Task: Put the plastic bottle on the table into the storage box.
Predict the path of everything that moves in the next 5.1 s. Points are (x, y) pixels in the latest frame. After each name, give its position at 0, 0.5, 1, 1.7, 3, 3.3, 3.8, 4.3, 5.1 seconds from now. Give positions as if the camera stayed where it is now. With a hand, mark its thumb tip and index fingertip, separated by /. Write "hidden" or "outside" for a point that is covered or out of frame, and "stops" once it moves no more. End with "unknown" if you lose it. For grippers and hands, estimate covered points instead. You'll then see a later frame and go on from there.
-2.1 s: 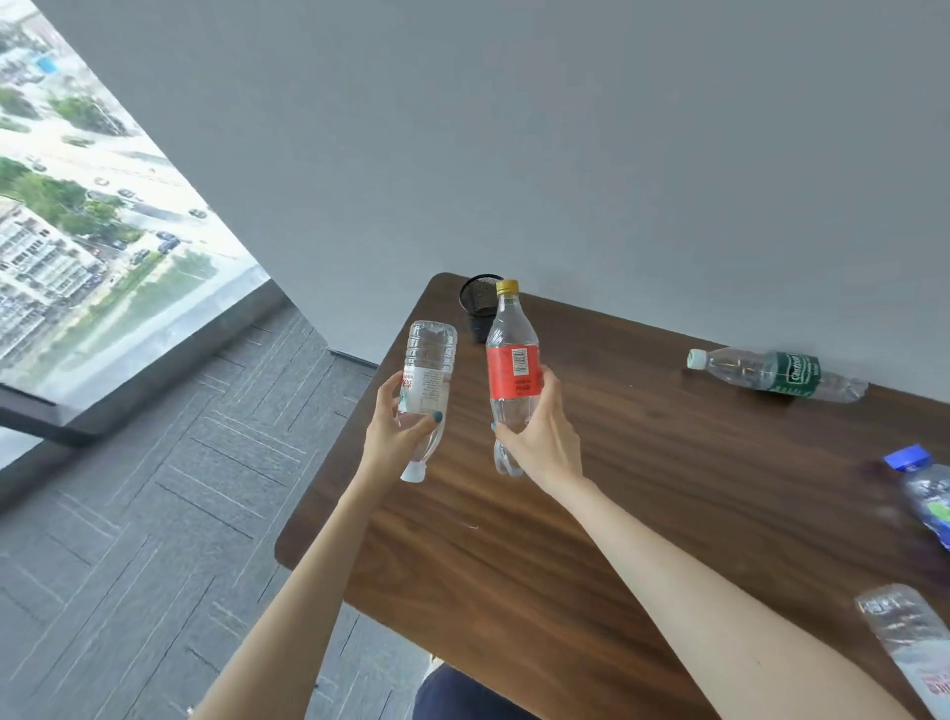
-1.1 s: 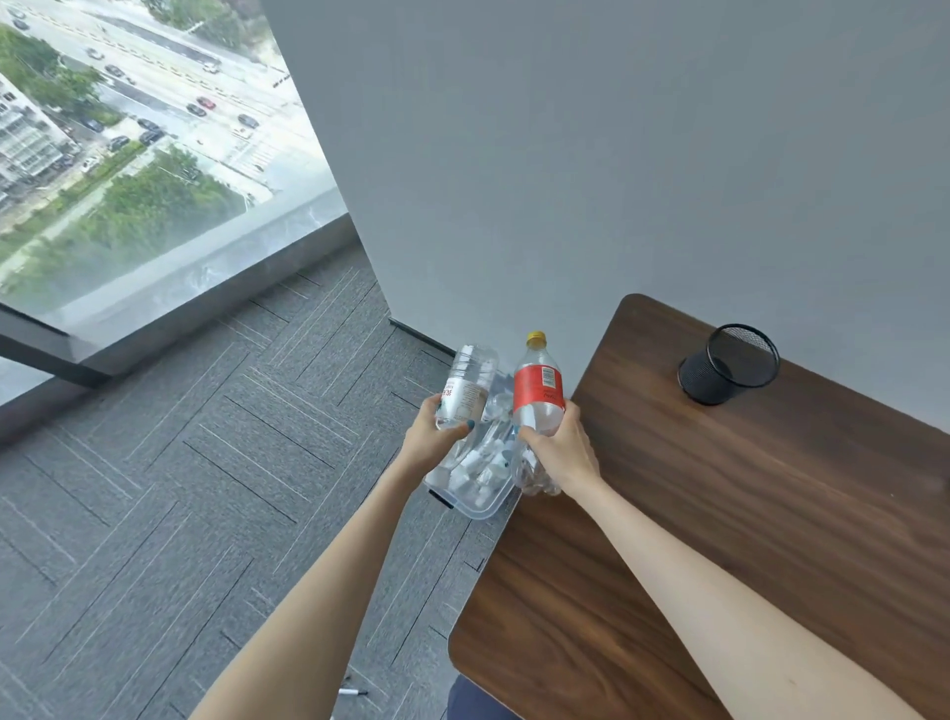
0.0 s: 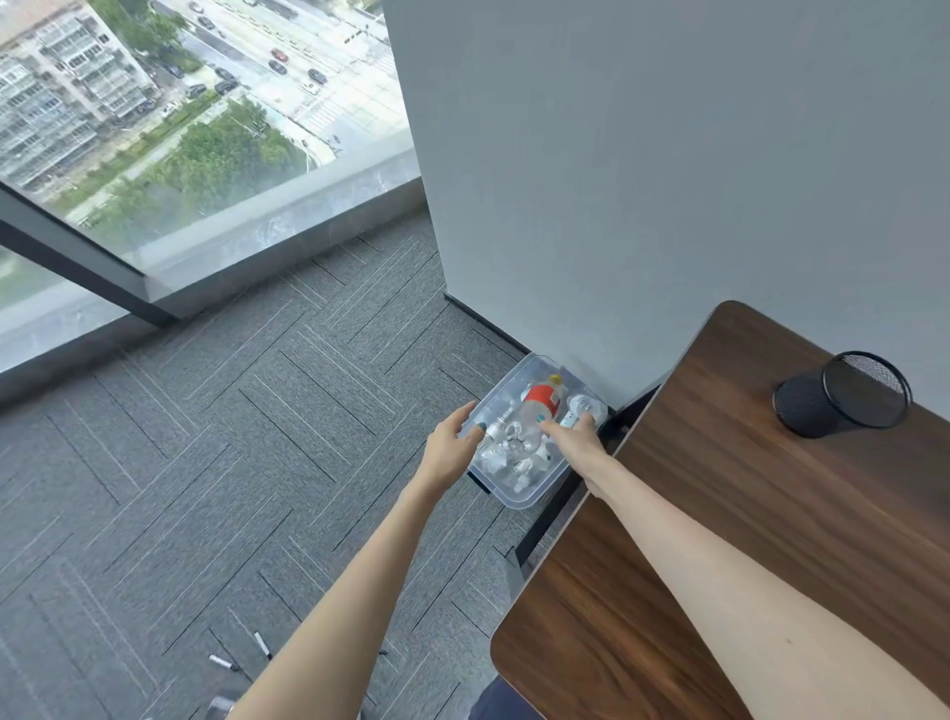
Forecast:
green-label water bottle: outside outside outside outside outside outside outside outside (639, 493)
blue-label bottle with blue cap: outside outside outside outside outside outside outside outside (745, 498)
left hand: (483, 425)/(475, 401) (511, 428)/(519, 411) (663, 474)/(672, 464) outside outside outside outside outside (723, 526)/(668, 483)
right hand: (539, 418)/(581, 409) (573, 438)/(568, 427) (730, 493)/(718, 482) outside outside outside outside outside (776, 554)/(829, 524)

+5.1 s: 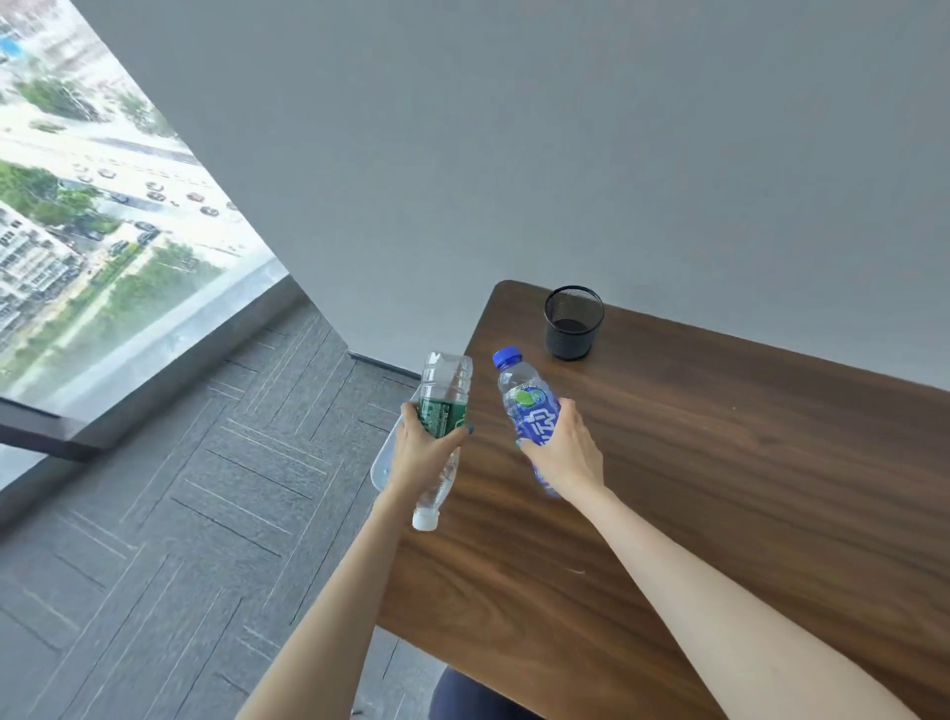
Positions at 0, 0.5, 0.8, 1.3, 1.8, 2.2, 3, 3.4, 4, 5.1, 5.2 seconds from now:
green-label water bottle: (438, 435) (356, 416) (364, 407) (390, 393) (390, 393) (390, 393) (390, 393) hidden hidden hidden hidden
blue-label bottle with blue cap: (534, 419) (453, 397) (448, 389) (438, 402) (437, 424) (399, 442) stops
left hand: (469, 428)/(432, 412) (363, 424)/(342, 403) (367, 412)/(347, 394) (354, 398)/(344, 381) (337, 414)/(344, 407) (334, 424)/(345, 415) (378, 432)/(394, 422) (510, 486)/(526, 469) (693, 589)/(708, 576) outside outside
right hand: (519, 439)/(554, 407) (409, 396)/(443, 388) (399, 382)/(430, 378) (386, 384)/(414, 385) (383, 399)/(416, 405) (376, 410)/(403, 403) (439, 423)/(428, 418) (577, 483)/(566, 475) (789, 598)/(773, 586) outside outside

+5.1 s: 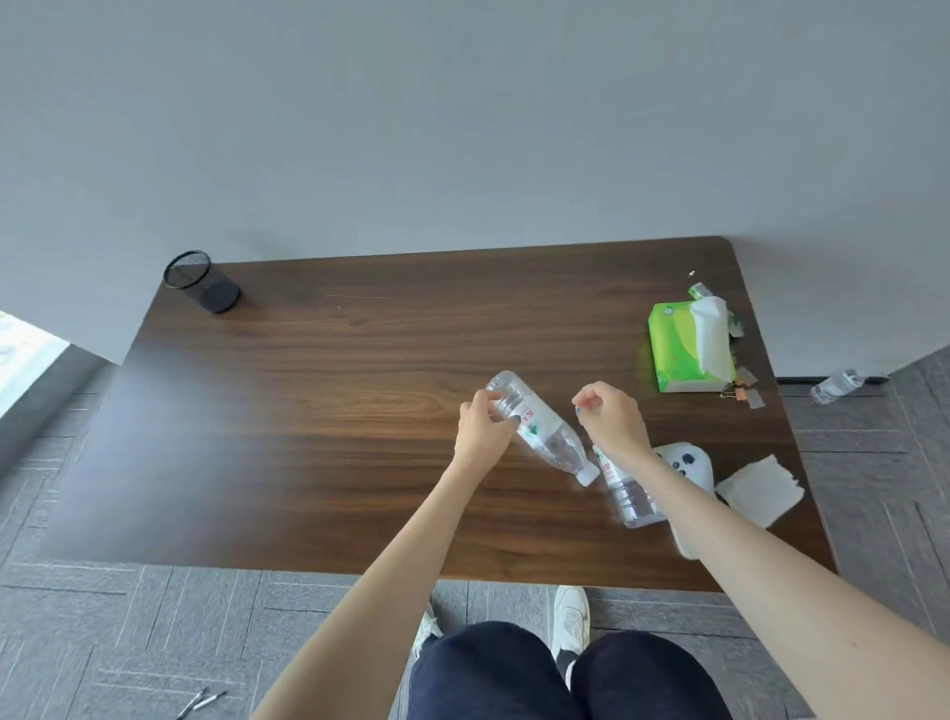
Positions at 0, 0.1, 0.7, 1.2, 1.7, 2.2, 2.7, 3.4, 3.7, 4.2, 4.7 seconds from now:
clear water bottle with white label: (540, 426) (532, 427) (496, 424) (441, 431) (391, 450) (282, 488) (171, 521) (151, 477) (168, 460) (205, 446) hidden
clear water bottle with white label: (622, 472) (622, 472) (617, 460) (605, 453) (502, 397) (347, 428) (197, 462) (176, 424) (199, 412) (232, 413) (240, 425)
left hand: (514, 418)/(499, 396) (541, 409)/(491, 384) (552, 420)/(494, 385) (493, 448)/(464, 377) (428, 465)/(384, 398) (252, 514)/(178, 461) (35, 570)/outside outside outside (20, 435)/(16, 425) (6, 435)/(11, 420)
right hand: (585, 412)/(573, 406) (607, 416)/(595, 411) (628, 436)/(634, 416) (593, 476)/(642, 418) (507, 422)/(524, 372) (307, 461)/(319, 401) (70, 515)/(94, 447) (9, 440)/(44, 397) (25, 420)/(64, 387) (48, 413)/(88, 389) (35, 415)/(88, 403)

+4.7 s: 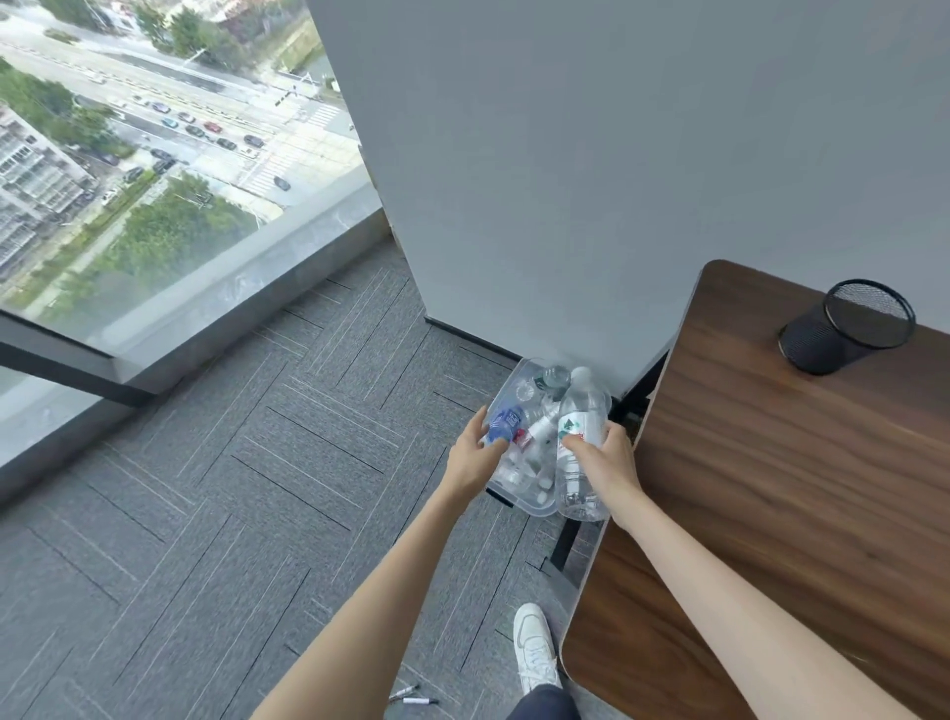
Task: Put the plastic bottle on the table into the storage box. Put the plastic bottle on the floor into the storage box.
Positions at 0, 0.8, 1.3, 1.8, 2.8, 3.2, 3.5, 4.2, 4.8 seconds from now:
clear water bottle with white label: (582, 442) (531, 459) stops
left hand: (505, 442)/(486, 406) (478, 451)/(484, 432) (478, 522)/(491, 496) outside/(615, 706) outside outside outside outside outside
right hand: (560, 435)/(589, 427) (552, 439)/(582, 426) (553, 485)/(552, 471) (666, 672)/(658, 660) outside outside outside outside outside

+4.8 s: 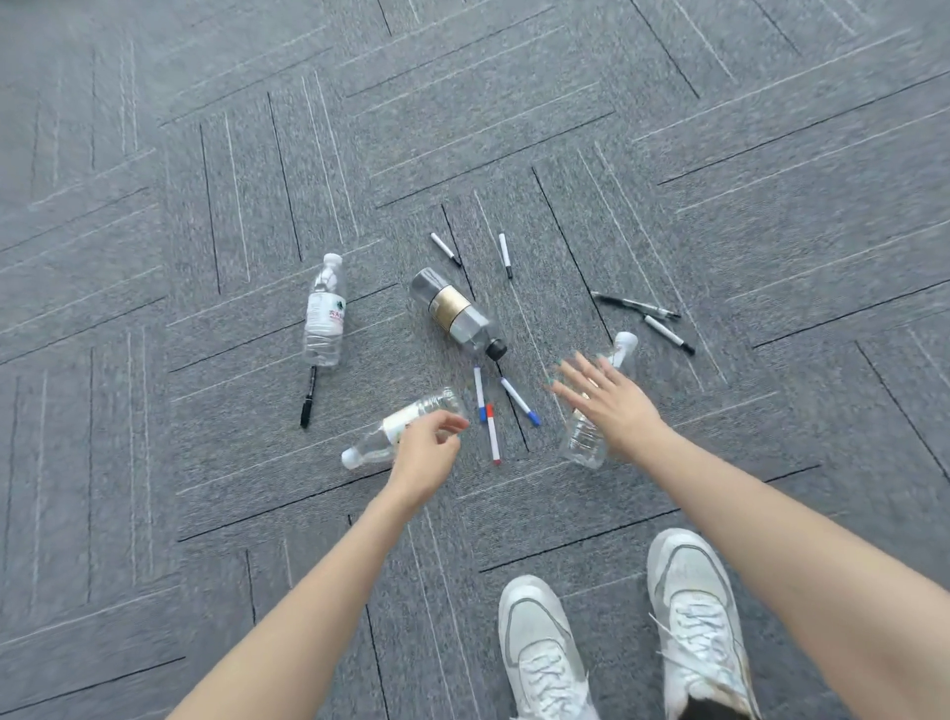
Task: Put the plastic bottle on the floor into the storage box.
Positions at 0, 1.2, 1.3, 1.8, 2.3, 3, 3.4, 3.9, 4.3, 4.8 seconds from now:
clear water bottle with white label: (402, 428) (399, 399) (398, 381) outside hidden outside outside outside outside outside
clear water bottle with white label: (597, 404) (499, 361) (497, 340) (671, 87) hidden outside outside outside outside outside
left hand: (450, 436)/(468, 423) (423, 419)/(410, 374) (426, 403)/(408, 355) (498, 171)/(420, 44) unknown
right hand: (606, 429)/(555, 375) (487, 378)/(509, 348) (483, 359)/(510, 326) (645, 72)/outside unknown

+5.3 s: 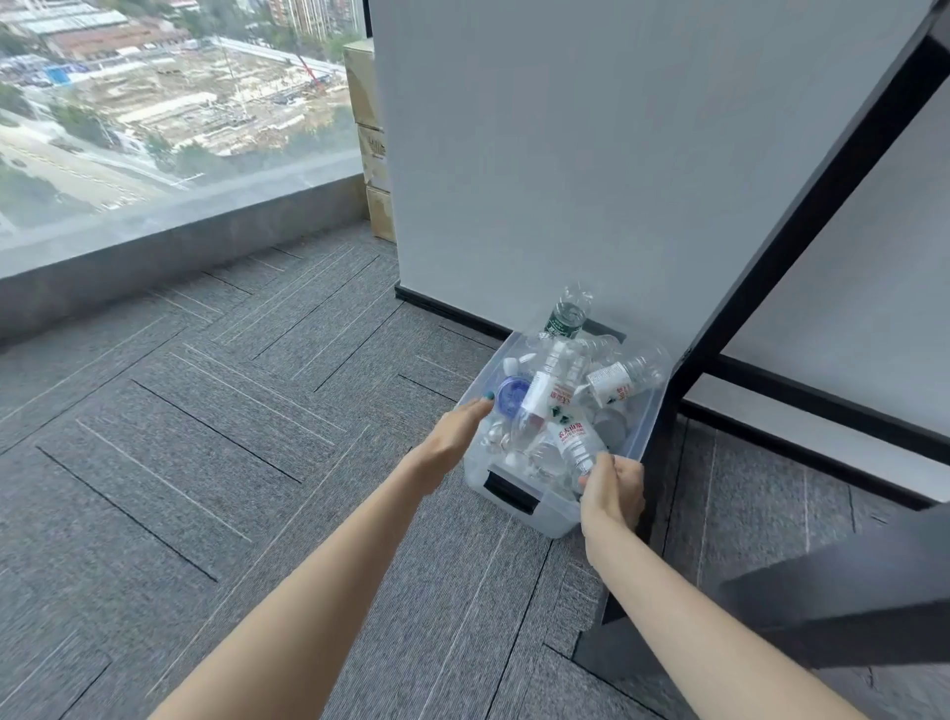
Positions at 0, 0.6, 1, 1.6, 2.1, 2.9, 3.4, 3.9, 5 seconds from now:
left hand: (490, 396)/(488, 397) (420, 496)/(438, 483) outside unknown
right hand: (602, 459)/(591, 465) (501, 500)/(496, 487) outside/(361, 709) unknown

